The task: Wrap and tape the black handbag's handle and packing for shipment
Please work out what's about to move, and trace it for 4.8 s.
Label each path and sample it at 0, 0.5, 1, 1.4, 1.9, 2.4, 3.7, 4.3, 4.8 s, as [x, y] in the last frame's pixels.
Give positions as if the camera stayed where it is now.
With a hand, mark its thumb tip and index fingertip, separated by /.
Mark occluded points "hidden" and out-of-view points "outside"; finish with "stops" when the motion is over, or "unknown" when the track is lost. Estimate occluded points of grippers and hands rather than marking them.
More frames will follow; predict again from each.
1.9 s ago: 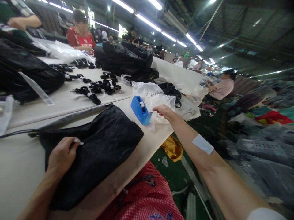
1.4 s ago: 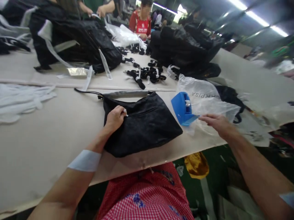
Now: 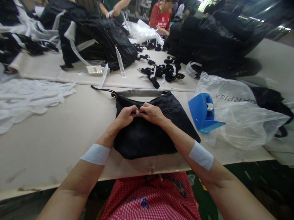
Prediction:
piece of clear tape: [137, 113] [138, 114] [140, 114] [141, 113] [143, 113] [144, 115] [143, 114] [142, 113] [142, 112]
left hand: [138, 115]/[138, 115] [137, 114]/[139, 115] [135, 114]/[137, 109] [134, 117]/[138, 117] [132, 117]/[137, 114] [135, 118]/[139, 117] [139, 117]/[141, 119] [137, 115]/[140, 115] [141, 116]/[140, 117]

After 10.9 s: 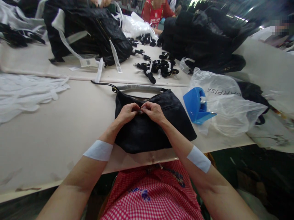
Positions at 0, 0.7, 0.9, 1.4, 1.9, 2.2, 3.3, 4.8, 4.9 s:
black handbag with wrapped handle: [153, 122] [152, 123] [152, 123] [151, 123] [150, 123] [149, 123] [150, 125] [158, 127] [157, 129]
left hand: [137, 113]/[141, 111] [140, 114]/[142, 114] [140, 114]/[141, 114] [140, 111]/[142, 111] [139, 113]/[140, 114] [139, 113]/[140, 114] [138, 118]/[138, 117] unknown
right hand: [141, 109]/[141, 110] [143, 108]/[144, 109] [142, 111]/[144, 105] [142, 112]/[144, 109] [144, 114]/[143, 110] [144, 114]/[143, 111] [152, 105]/[144, 98] [160, 134]/[156, 133] [160, 136]/[154, 134]

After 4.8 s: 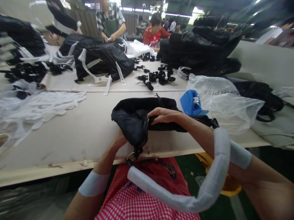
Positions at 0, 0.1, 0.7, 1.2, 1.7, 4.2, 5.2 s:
black handbag with wrapped handle: [149, 121] [149, 123] [149, 127] [149, 127] [154, 124] [145, 122] [150, 123]
right hand: [151, 126]/[149, 126] [151, 127]/[148, 128] [145, 132]/[146, 131] [152, 128]/[151, 127] [140, 134]/[138, 126] unknown

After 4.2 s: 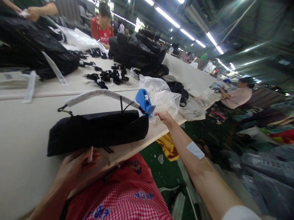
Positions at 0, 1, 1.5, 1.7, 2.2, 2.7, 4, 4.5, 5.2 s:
black handbag with wrapped handle: [99, 131] [103, 132] [102, 134] [104, 133] [106, 132] stops
left hand: [91, 150]/[94, 150] [97, 150]/[94, 154] [95, 153]/[91, 153] [95, 153]/[92, 154] [89, 156]/[91, 155] [91, 151]/[88, 154] [92, 149]/[86, 152] [88, 151]/[81, 151] [83, 158]/[85, 160]

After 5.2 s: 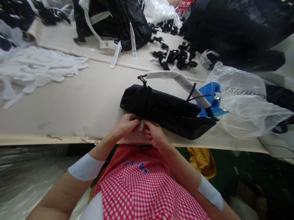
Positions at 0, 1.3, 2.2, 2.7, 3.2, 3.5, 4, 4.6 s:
left hand: [138, 123]/[139, 125] [137, 120]/[136, 123] [144, 120]/[141, 125] [144, 123]/[143, 124] [144, 123]/[144, 121] [144, 122]/[142, 119] stops
right hand: [142, 120]/[145, 124] [143, 122]/[143, 124] [145, 122]/[144, 124] [145, 121]/[145, 124] [145, 120]/[144, 124] [150, 119]/[146, 120] [151, 117]/[144, 116] [149, 118]/[143, 118]

